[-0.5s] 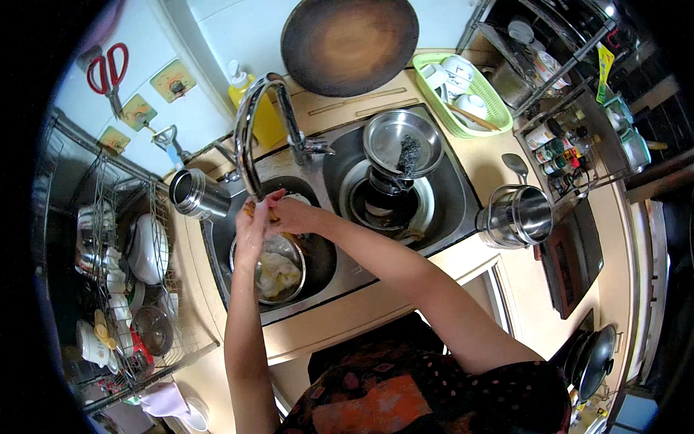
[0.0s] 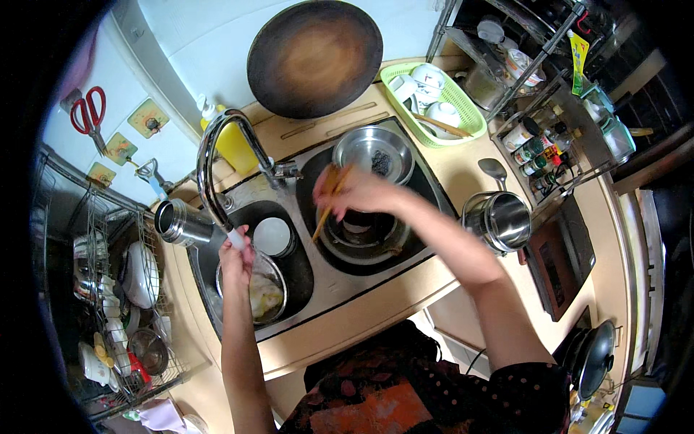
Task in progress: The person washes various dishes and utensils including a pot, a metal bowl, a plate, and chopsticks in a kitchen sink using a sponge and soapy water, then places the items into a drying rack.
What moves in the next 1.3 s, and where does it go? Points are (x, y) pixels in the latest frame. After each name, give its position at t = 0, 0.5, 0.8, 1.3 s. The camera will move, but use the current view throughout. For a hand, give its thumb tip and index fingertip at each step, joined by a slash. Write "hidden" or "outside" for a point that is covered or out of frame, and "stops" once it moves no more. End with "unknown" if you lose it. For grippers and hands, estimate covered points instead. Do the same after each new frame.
bunch of wooden chopsticks: (330, 200) (438, 120) (433, 128) (438, 139)
white plastic rice paddle: (236, 240) (240, 252) (243, 258) (237, 259)
left hand: (240, 231)/(244, 227) (229, 248)/(234, 256) (227, 257)/(233, 263) (241, 257)/(244, 252)
right hand: (320, 203)/(322, 200) (433, 109)/(428, 106) (425, 117)/(421, 121) (444, 132)/(443, 121)

